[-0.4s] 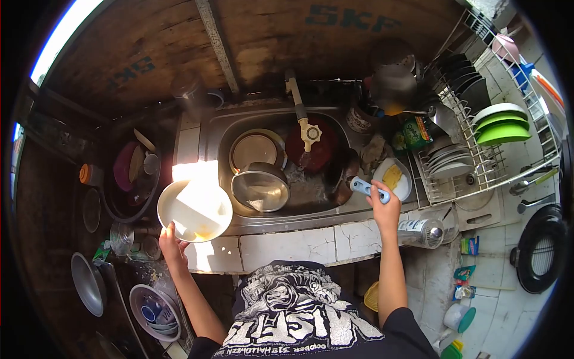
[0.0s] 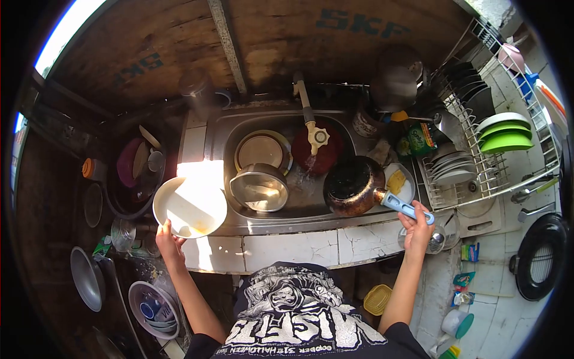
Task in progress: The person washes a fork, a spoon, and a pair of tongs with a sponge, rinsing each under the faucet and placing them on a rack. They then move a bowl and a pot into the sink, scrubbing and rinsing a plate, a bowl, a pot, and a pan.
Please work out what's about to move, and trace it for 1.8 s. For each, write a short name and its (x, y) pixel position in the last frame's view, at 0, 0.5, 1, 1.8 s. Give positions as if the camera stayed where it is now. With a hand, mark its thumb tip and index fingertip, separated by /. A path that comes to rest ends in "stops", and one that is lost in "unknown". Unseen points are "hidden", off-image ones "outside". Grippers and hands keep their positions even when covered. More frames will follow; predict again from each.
white bowl: (189, 207) (179, 210) (169, 222) (161, 234)
blackened pan with blue handle: (355, 187) (287, 179) (252, 153) (218, 154)
left hand: (167, 220)/(171, 217) (158, 228)/(161, 224) (149, 241)/(154, 236) (144, 255)/(148, 251)
right hand: (418, 206)/(413, 202) (360, 207)/(355, 205) (321, 176)/(314, 175) (233, 204)/(224, 199)

